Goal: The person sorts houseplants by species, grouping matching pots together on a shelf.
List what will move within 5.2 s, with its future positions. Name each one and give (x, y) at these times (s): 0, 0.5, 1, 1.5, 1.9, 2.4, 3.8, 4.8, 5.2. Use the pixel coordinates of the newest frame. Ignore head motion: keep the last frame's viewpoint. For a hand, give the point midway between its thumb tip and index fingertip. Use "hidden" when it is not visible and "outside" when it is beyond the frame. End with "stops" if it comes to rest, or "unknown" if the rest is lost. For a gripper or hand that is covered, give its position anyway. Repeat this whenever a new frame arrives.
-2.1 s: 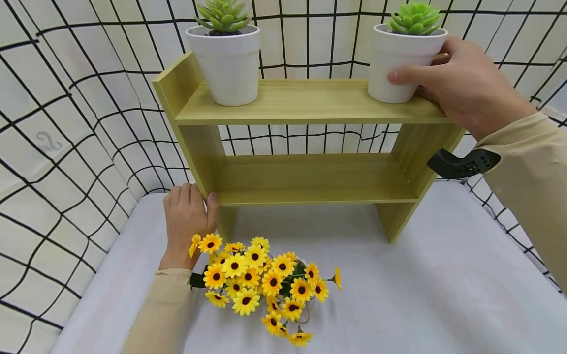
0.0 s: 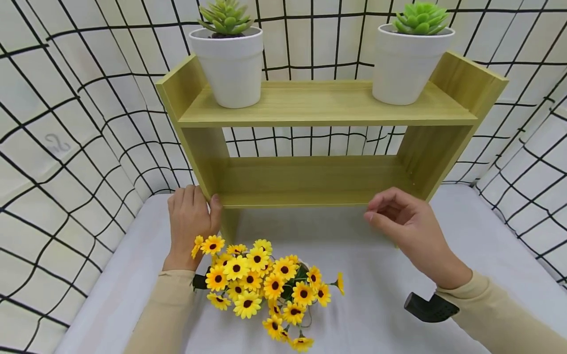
right hand: (356, 214) (326, 248) (312, 253) (309, 264) (306, 272) (298, 275) (288, 278) stops

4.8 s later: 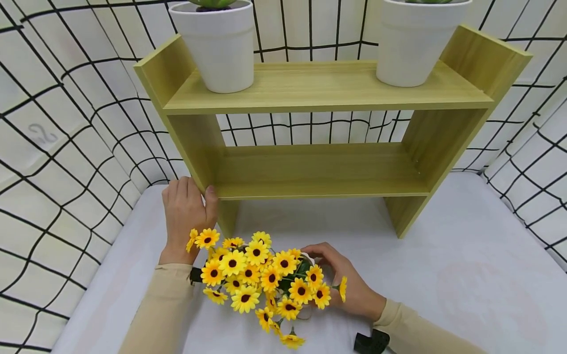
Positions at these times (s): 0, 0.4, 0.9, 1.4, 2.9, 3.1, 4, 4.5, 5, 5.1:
white pot of orange-yellow sunflowers: (291, 287) (291, 287) (291, 287) (291, 286) (314, 252) (317, 250) (297, 208) (286, 183) (271, 171) (270, 170)
right hand: (291, 271) (290, 271) (290, 275) (290, 273) (316, 245) (318, 242) (299, 205) (287, 184) (277, 172) (276, 170)

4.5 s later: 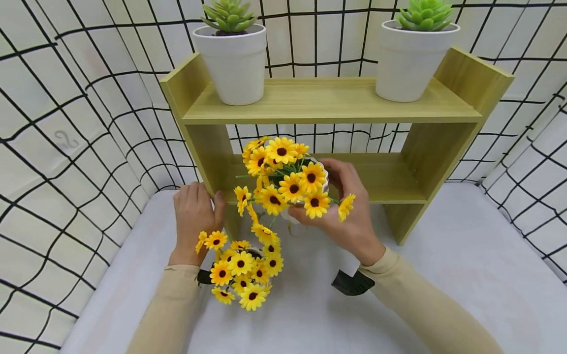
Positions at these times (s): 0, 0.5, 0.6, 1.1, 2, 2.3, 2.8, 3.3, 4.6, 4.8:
white pot of orange-yellow sunflowers: (291, 187) (278, 176) (277, 175) (267, 168) (250, 163) (249, 163) (244, 161) stops
right hand: (293, 188) (283, 177) (282, 175) (273, 169) (258, 163) (263, 166) (256, 165) (253, 164) (280, 216) (276, 230)

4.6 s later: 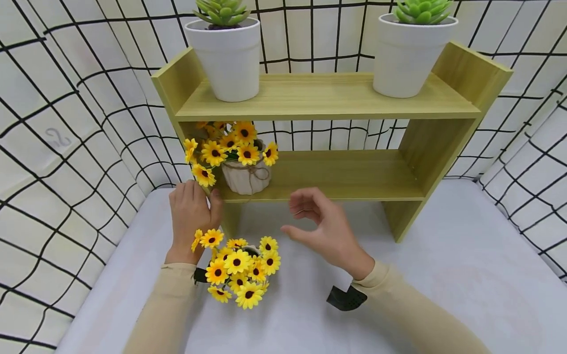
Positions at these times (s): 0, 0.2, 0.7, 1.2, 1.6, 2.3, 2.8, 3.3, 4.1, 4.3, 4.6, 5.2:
right hand: (276, 214) (272, 228) (264, 259) (258, 262) (251, 267) (246, 268) stops

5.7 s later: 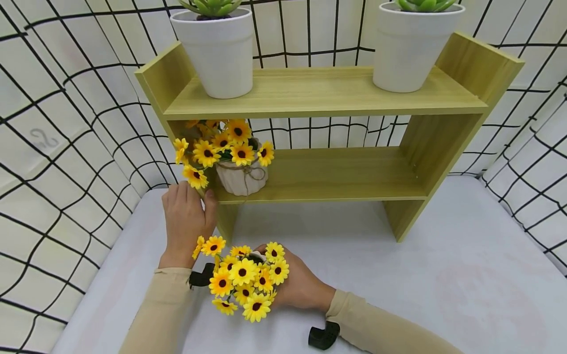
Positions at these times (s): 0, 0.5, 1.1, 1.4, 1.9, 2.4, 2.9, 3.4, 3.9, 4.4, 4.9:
white pot of pale yellow sunflowers: (248, 277) (248, 277) (251, 268) (253, 261) (260, 245) (269, 232) (279, 213) (302, 186) (329, 164) (347, 163) (363, 157)
right hand: (244, 277) (244, 277) (248, 272) (251, 266) (259, 253) (266, 240) (274, 226) (295, 200) (318, 179) (337, 177) (352, 167)

